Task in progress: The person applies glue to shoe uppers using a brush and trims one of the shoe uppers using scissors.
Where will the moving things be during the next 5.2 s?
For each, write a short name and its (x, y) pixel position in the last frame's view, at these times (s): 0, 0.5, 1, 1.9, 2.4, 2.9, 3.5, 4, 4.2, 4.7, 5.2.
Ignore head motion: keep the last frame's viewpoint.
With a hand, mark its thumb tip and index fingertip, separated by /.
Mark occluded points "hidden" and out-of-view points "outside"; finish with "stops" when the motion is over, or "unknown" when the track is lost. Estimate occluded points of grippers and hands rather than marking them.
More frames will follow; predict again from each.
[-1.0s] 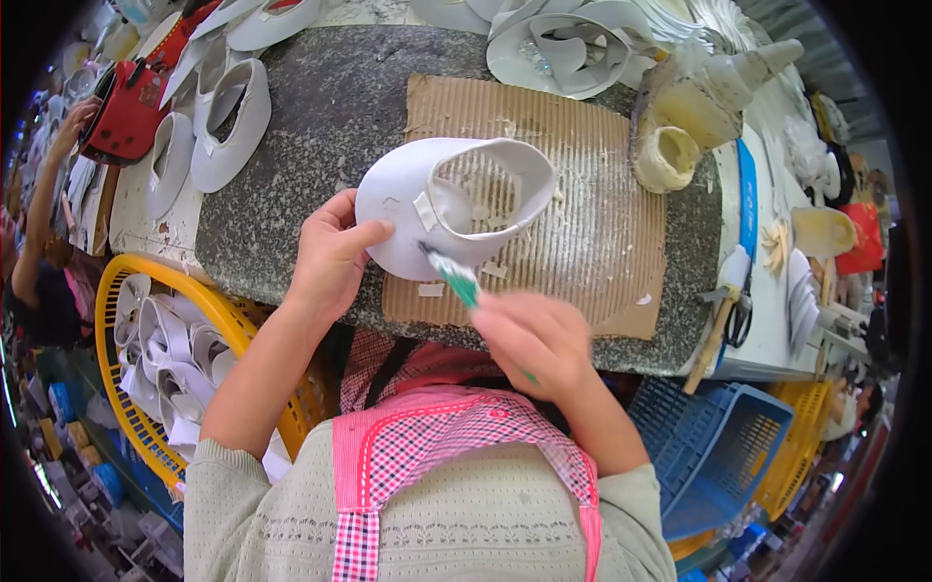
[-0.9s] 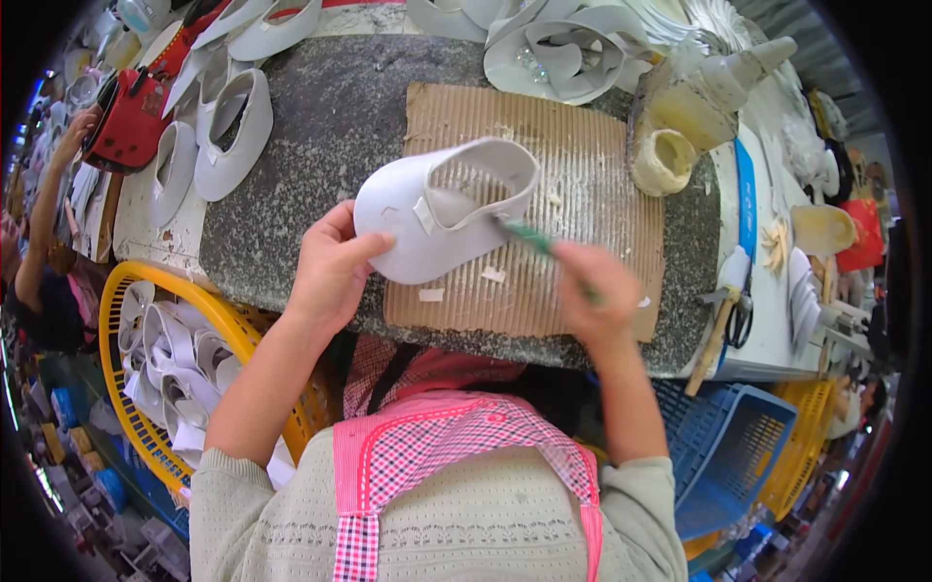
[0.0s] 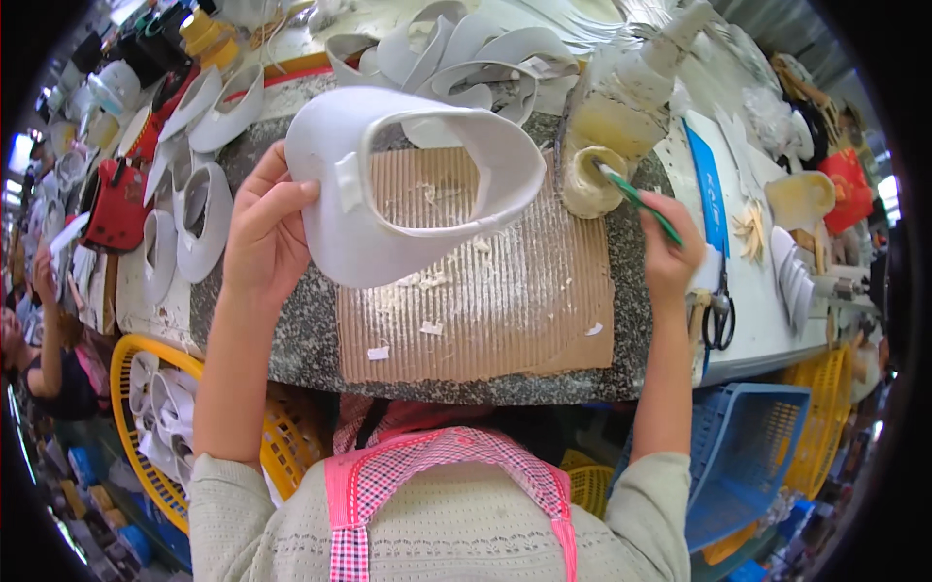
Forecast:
white shoe upper: (400, 182) (385, 153) (406, 166) (443, 174) (425, 169) (440, 183) (436, 201) (492, 199) (483, 194) (488, 204) (502, 223)
green glue brush: (632, 195) (614, 207) stops
black scissors: (719, 308) (715, 289) (718, 297) (587, 291) (529, 283) (530, 275) (537, 271) (591, 295) (621, 309) (557, 326) (567, 319)
left hand: (303, 190)/(314, 145) (297, 173)/(322, 140) (321, 183)/(339, 148) (351, 186)/(362, 150) (339, 195)/(349, 154) (361, 210)/(366, 169) (366, 229)/(377, 176) (409, 222)/(413, 172) (406, 220)/(410, 171) (411, 237)/(415, 179) (426, 252)/(431, 201)
right hand: (643, 209)/(647, 194) (698, 315)/(720, 302) (723, 318)/(731, 283) (533, 349)/(609, 254) (473, 346)/(549, 255) (468, 336)/(553, 253) (485, 321)/(558, 248) (528, 357)/(581, 263) (562, 359)/(608, 274) (491, 365)/(559, 295) (498, 354)/(571, 295)

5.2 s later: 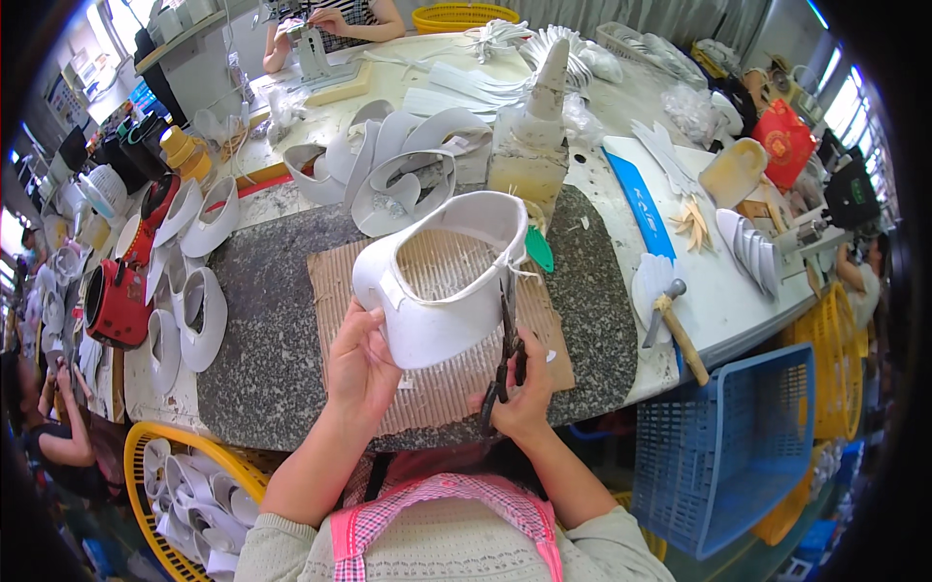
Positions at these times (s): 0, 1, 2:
white shoe upper: (435, 281) (422, 289) (367, 288)
black scissors: (507, 346) (513, 336) (621, 236)
left hand: (379, 315)/(378, 275) (376, 316)/(372, 274) (319, 307)/(311, 270)
right hand: (461, 392)/(514, 329) (482, 374)/(520, 321) (549, 247)/(545, 222)

